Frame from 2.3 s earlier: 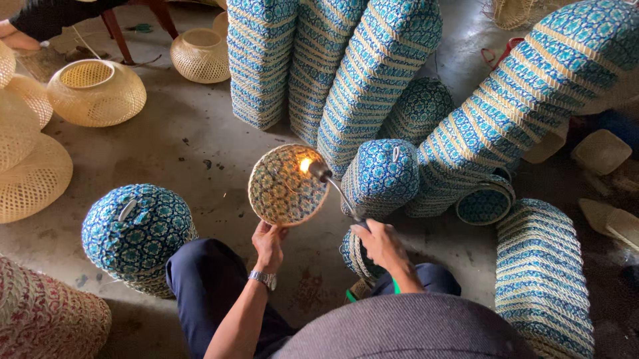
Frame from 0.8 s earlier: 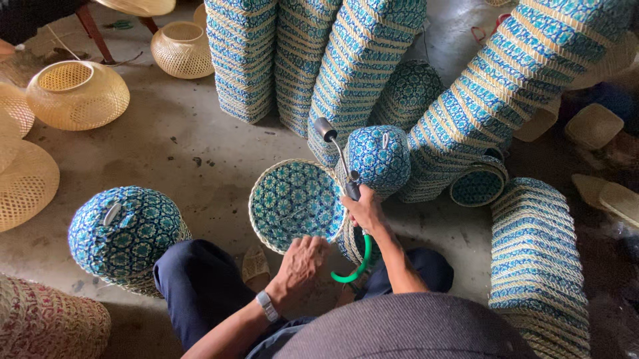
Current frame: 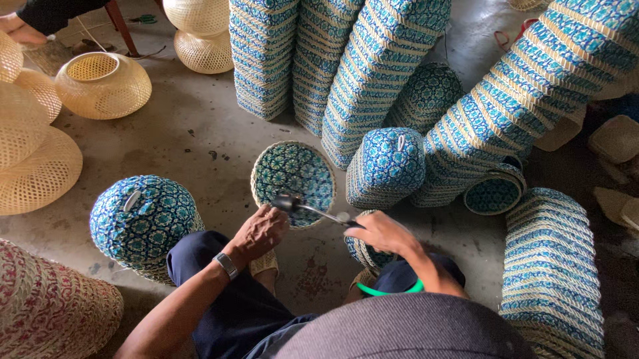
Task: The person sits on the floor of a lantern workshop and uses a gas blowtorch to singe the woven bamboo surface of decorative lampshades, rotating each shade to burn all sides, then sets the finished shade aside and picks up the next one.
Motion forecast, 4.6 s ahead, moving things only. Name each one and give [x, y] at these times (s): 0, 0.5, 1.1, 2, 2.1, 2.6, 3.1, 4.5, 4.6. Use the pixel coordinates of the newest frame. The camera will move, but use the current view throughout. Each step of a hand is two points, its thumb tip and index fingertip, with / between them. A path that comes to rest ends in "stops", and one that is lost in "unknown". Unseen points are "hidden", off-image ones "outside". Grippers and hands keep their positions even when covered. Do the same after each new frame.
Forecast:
gas blowtorch with green hose: [319, 212] [334, 192] [351, 181] [352, 179] [349, 181] [350, 187] [350, 186] [337, 177] [335, 179]
blue patterned woven dome shade: [293, 183] [292, 180] [260, 171] [257, 173] [255, 170] [252, 161] [248, 152] [263, 176] [266, 177]
left hand: [279, 231]/[283, 225] [281, 226]/[285, 221] [257, 195]/[258, 188] [208, 178]/[223, 173] [206, 178]/[221, 169] [208, 180]/[225, 170] [203, 170]/[219, 159] [239, 171]/[241, 179] [240, 176]/[246, 179]
right hand: [351, 230]/[363, 232] [362, 218]/[367, 221] [380, 216]/[388, 229] [385, 215]/[391, 228] [386, 216]/[391, 228] [382, 221]/[385, 232] [382, 221]/[385, 235] [370, 201]/[381, 216] [369, 203]/[378, 217]

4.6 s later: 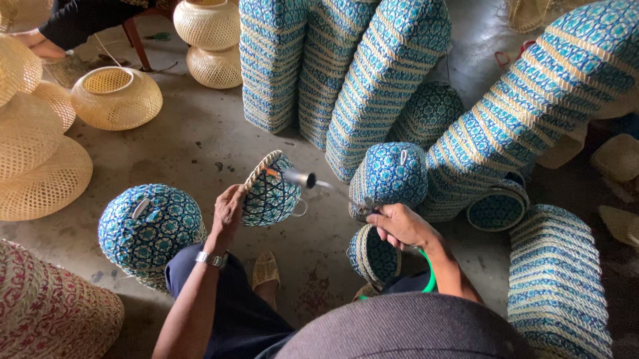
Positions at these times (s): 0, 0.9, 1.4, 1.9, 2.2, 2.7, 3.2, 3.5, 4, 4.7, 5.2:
gas blowtorch with green hose: [337, 192] [334, 202] [325, 183] [343, 206] [351, 198] [359, 194] [352, 186] [318, 204] [365, 181] [354, 187] [347, 188]
blue patterned woven dome shade: [269, 189] [256, 176] [258, 177] [250, 163] [249, 160] [256, 177] [258, 179] [259, 179] [171, 165] [163, 211] [171, 213]
left hand: [243, 187]/[249, 191] [231, 190]/[237, 186] [228, 192]/[234, 182] [208, 185]/[218, 174] [202, 178]/[214, 170] [207, 166]/[219, 163] [220, 168]/[229, 164] [229, 175]/[237, 172] [132, 196]/[128, 183] [125, 234]/[130, 227] [159, 209]/[111, 208]
right hand: [371, 217]/[379, 232] [365, 236]/[369, 245] [356, 220]/[361, 230] [375, 236]/[381, 250] [385, 234]/[384, 245] [390, 226]/[385, 235] [379, 216]/[388, 232] [360, 229]/[365, 240] [391, 216]/[399, 230] [382, 219]/[393, 234] [377, 222]/[388, 236]

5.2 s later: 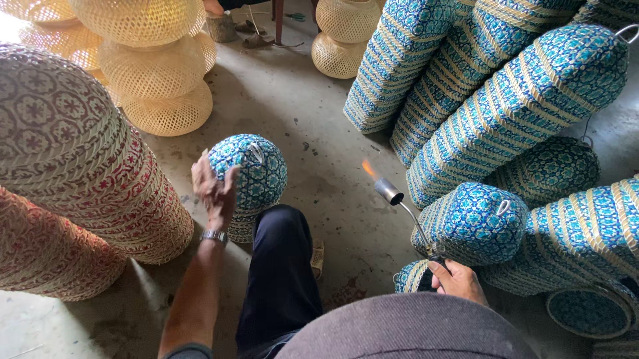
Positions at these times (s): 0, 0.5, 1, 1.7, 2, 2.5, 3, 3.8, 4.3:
gas blowtorch with green hose: [412, 216] [415, 218] [327, 155] [326, 157] [353, 175] [395, 202] [379, 219] [370, 213] [381, 213]
blue patterned woven dome shade: [246, 172] [242, 168] [248, 173] [252, 175] [245, 176] [221, 171] stops
blue patterned woven dome shade: [423, 280] [423, 280] [423, 280] [423, 280] [423, 280] [423, 280] [442, 286] [362, 255] [360, 264]
blue patterned woven dome shade: [402, 279] [402, 279] [402, 279] [402, 279] [402, 279] [402, 279] [405, 302] [338, 264] [348, 274]
left hand: [238, 165]/[203, 149] [251, 150]/[232, 130] [270, 179]/[230, 150] [272, 196]/[226, 169] [267, 203]/[227, 183] [361, 290]/[367, 269] [378, 296]/[373, 263] [306, 284]/[306, 269] [331, 265]/[327, 269]
right hand: [431, 264]/[438, 284] [432, 267]/[439, 284] [361, 184]/[371, 197] [355, 172]/[371, 184] [387, 202]/[394, 215] [417, 252]/[416, 257] [397, 280]/[392, 286] [384, 267]/[385, 278] [382, 263]/[392, 258]

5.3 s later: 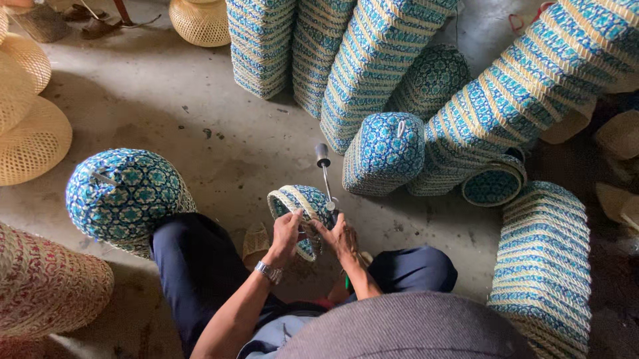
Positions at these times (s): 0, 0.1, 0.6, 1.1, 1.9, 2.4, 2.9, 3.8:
gas blowtorch with green hose: [326, 182] [327, 182] [333, 183] [340, 179] [336, 169] [342, 181] [346, 172] [340, 177]
blue patterned woven dome shade: [292, 219] [290, 221] [285, 226] [283, 219] [268, 132] [258, 147] [250, 157] [247, 142]
blue patterned woven dome shade: [310, 210] [310, 212] [308, 215] [318, 244] [323, 183] stops
left hand: [299, 210]/[307, 218] [300, 210]/[306, 220] [301, 212]/[305, 226] [286, 210]/[288, 222] [281, 189]/[283, 176] [219, 140]/[227, 145] [192, 136]/[198, 154] [194, 143]/[215, 135]
right hand: [303, 214]/[332, 210] [304, 214]/[333, 212] [306, 216]/[335, 217] [321, 202]/[341, 209] [326, 205]/[340, 200] [363, 216]/[366, 220] [374, 207]/[379, 211] [373, 214]/[374, 218]

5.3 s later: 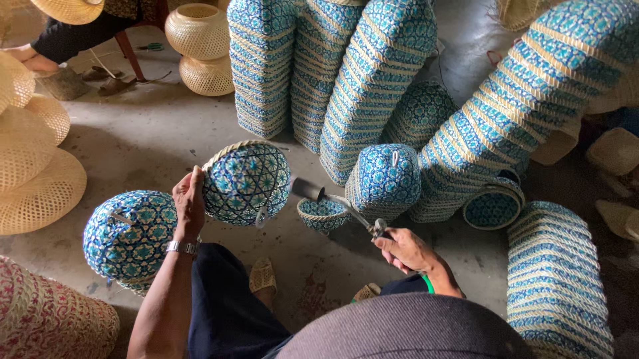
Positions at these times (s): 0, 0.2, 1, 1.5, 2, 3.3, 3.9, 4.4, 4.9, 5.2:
gas blowtorch with green hose: [344, 204] [348, 204] [346, 201] [335, 199] [334, 198] [346, 210] [356, 201] [360, 196] [343, 193] [354, 199]
blue patterned woven dome shade: [246, 182] [247, 184] [267, 200] [273, 196] [270, 198] [256, 185] [253, 173] [260, 187] [266, 186] [266, 184]
left hand: [195, 169]/[208, 179] [201, 174]/[210, 183] [234, 198]/[240, 200] [254, 207]/[261, 206] [260, 211]/[265, 205] [224, 203]/[232, 191] [209, 187]/[218, 179] [210, 172]/[222, 169] [238, 179]/[247, 178] [235, 177]/[243, 173]
right hand: [377, 241]/[380, 248] [375, 239]/[385, 249] [375, 228]/[387, 236] [367, 225]/[381, 235] [361, 230]/[372, 235] [374, 242]/[378, 248] [388, 236]/[385, 241] [394, 229]/[390, 235] [378, 224]/[381, 230] [386, 230]/[391, 235]

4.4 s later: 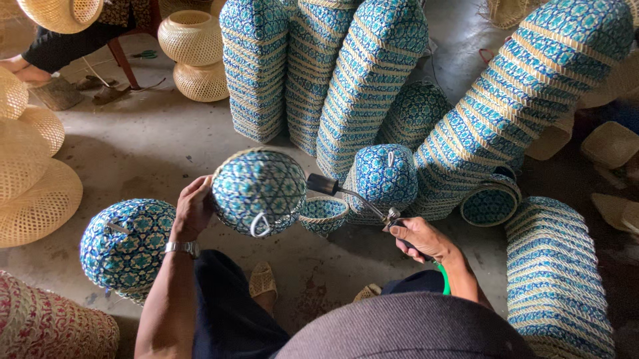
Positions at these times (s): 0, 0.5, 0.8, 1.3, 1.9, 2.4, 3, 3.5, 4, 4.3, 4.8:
gas blowtorch with green hose: [357, 196] [341, 194] [352, 199] [348, 182] [348, 212] [355, 195] [351, 192] [347, 176] [322, 178] [330, 185] [344, 166]
blue patterned woven dome shade: [259, 190] [264, 190] [264, 187] [278, 197] [257, 190] [266, 191] [258, 177] [270, 183] [283, 189] [280, 189] [299, 201]
left hand: [208, 177]/[220, 174] [236, 183]/[245, 182] [233, 181]/[241, 177] [254, 198]/[261, 189] [226, 196]/[234, 190] [239, 195]/[245, 185] [266, 225]/[274, 215] [272, 234]/[280, 226] [284, 239]/[289, 233] [287, 241]/[289, 236] [314, 256]/[321, 235]
right hand: [392, 228]/[389, 235] [376, 223]/[379, 230] [385, 229]/[389, 235] [377, 210]/[386, 220] [379, 241]/[384, 248] [385, 225]/[393, 235] [376, 221]/[382, 227] [370, 203]/[379, 212] [344, 204]/[352, 210] [344, 217]/[352, 213] [334, 208]/[352, 212]

